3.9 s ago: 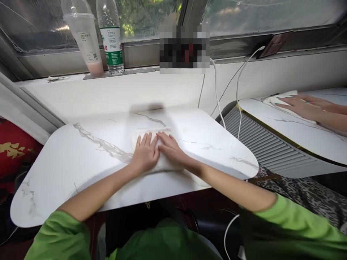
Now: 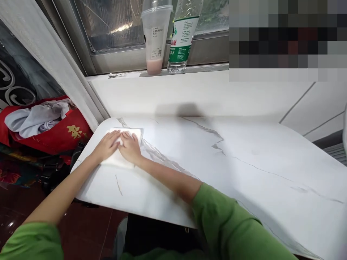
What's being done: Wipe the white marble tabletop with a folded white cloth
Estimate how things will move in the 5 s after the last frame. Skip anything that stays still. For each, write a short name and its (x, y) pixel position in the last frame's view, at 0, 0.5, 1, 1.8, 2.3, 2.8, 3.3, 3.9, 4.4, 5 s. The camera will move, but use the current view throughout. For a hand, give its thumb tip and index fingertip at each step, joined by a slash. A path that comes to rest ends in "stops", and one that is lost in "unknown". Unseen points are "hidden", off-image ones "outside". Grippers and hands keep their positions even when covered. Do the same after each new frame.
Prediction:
folded white cloth: (121, 147) (119, 126) (116, 128) (123, 146) (145, 129) (183, 195) (188, 133) (269, 193) (320, 189) (254, 129)
left hand: (119, 142)/(123, 134) (120, 121)/(124, 116) (116, 124)/(118, 118) (119, 139)/(122, 133) (144, 123)/(144, 118) (191, 192)/(191, 168) (191, 129)/(192, 119) (291, 197)/(274, 168) (346, 191)/(325, 164) (266, 126)/(262, 119)
right hand: (120, 144)/(119, 135) (119, 124)/(122, 116) (114, 128)/(116, 120) (121, 142)/(118, 134) (146, 126)/(145, 119) (192, 186)/(187, 162) (192, 125)/(185, 118) (282, 184)/(262, 159) (329, 176)/(304, 155) (262, 122)/(251, 116)

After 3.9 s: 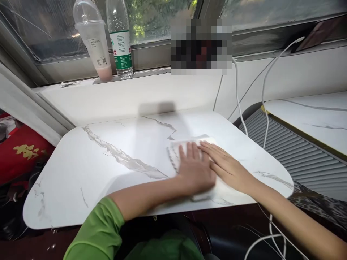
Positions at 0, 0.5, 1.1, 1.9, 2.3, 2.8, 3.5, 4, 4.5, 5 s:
folded white cloth: (203, 168) (230, 157) (194, 120) (183, 161) (161, 125) (159, 143) (146, 166) (138, 128) (137, 147) (125, 166)
left hand: (214, 168)/(204, 149) (240, 155)/(230, 138) (199, 117)/(197, 112) (189, 156)/(186, 141) (161, 119)/(164, 114) (163, 139)/(162, 129) (148, 160)/(148, 147) (137, 124)/(141, 118) (140, 144)/(139, 136) (124, 162)/(124, 149)
right hand: (208, 159)/(196, 144) (233, 146)/(220, 134) (197, 114)/(191, 110) (189, 148)/(179, 140) (162, 116)/(157, 115) (164, 134)/(157, 130) (147, 157)/(136, 151) (138, 121)/(135, 120) (140, 139)/(136, 135) (123, 158)/(120, 146)

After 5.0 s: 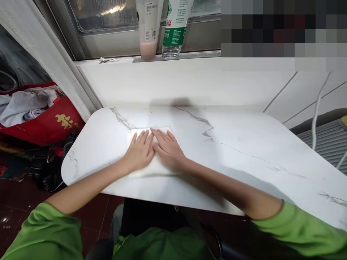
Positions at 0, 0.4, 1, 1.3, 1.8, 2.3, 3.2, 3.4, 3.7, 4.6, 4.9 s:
folded white cloth: (152, 152) (137, 118) (115, 145) (89, 162) (115, 121) (125, 127) (164, 118) (165, 118) (181, 146) (201, 126) (199, 117)
left hand: (153, 147)/(153, 134) (136, 112)/(137, 105) (114, 143)/(116, 132) (88, 158)/(91, 144) (113, 119)/(115, 112) (123, 125)/(125, 118) (164, 115)/(164, 107) (166, 115)/(166, 106) (181, 141)/(178, 127) (202, 121)/(200, 111) (201, 110)/(199, 102)
right hand: (153, 143)/(150, 130) (139, 109)/(137, 105) (117, 140)/(117, 130) (88, 156)/(89, 143) (116, 116)/(115, 111) (127, 124)/(126, 117) (168, 113)/(164, 107) (170, 112)/(166, 106) (184, 138)/(178, 127) (205, 119)/(198, 111) (203, 108)/(195, 103)

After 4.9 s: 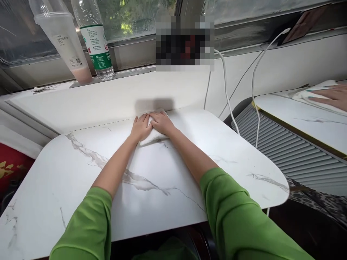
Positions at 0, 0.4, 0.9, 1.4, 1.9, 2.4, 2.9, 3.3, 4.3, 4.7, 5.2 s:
folded white cloth: (152, 128) (172, 157) (211, 172) (174, 124) (209, 151) (217, 146) (194, 118) (201, 135) (159, 125) (157, 130) (164, 202)
left hand: (151, 123)/(149, 114) (175, 150)/(167, 137) (213, 165)/(201, 147) (174, 117)/(171, 109) (212, 147)/(201, 132) (220, 142)/(208, 127) (196, 112)/(191, 105) (206, 134)/(197, 121) (157, 116)/(159, 115) (157, 124)/(155, 118) (166, 195)/(164, 171)
right hand: (152, 120)/(147, 116) (177, 147)/(166, 137) (211, 159)/(196, 145) (174, 115)/(168, 110) (211, 143)/(199, 133) (216, 135)/(205, 129) (194, 111)/(188, 106) (203, 129)/(195, 122) (160, 115)/(154, 115) (159, 122)/(152, 119) (169, 203)/(159, 175)

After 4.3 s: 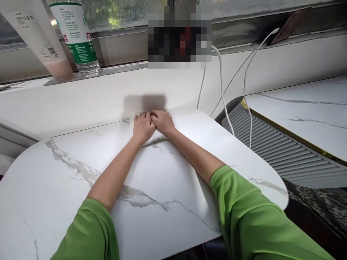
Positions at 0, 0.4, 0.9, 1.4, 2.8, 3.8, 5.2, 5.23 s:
folded white cloth: (153, 128) (151, 133) (165, 223) (126, 164) (95, 223) (75, 196) (47, 169) (45, 173)
left hand: (151, 119)/(152, 117) (152, 128)/(149, 120) (167, 214)/(163, 183) (125, 159)/(126, 144) (93, 216)/(97, 189) (74, 198)/(80, 175) (41, 162)/(51, 152) (38, 166)/(48, 155)
right hand: (154, 116)/(147, 117) (153, 125)/(146, 121) (172, 228)/(158, 190) (125, 160)/(118, 146) (93, 219)/(92, 190) (71, 202)/(75, 176) (40, 170)/(39, 154) (38, 175)/(36, 158)

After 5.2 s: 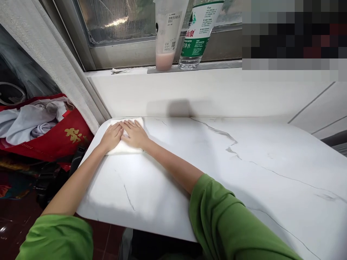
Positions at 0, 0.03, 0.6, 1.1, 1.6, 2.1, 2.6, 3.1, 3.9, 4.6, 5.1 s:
folded white cloth: (123, 136) (122, 139) (97, 194) (113, 140) (121, 128) (146, 193) (147, 149) (154, 129) (217, 201) (195, 126) (280, 188)
left hand: (122, 129)/(125, 124) (121, 131)/(124, 126) (92, 187)/(100, 168) (112, 132)/(116, 128) (119, 121)/(122, 118) (141, 178)/(145, 161) (144, 143)/(148, 134) (153, 124)/(155, 119) (219, 197)/(212, 171) (195, 120)/(192, 112) (284, 186)/(273, 159)
right hand: (121, 135)/(120, 123) (120, 138)/(119, 125) (89, 199)/(91, 171) (109, 138)/(110, 126) (117, 126)/(118, 115) (141, 191)/(138, 165) (147, 142)/(142, 131) (156, 124)/(151, 117) (216, 181)/(197, 162) (194, 113)/(186, 113) (285, 175)/(259, 158)

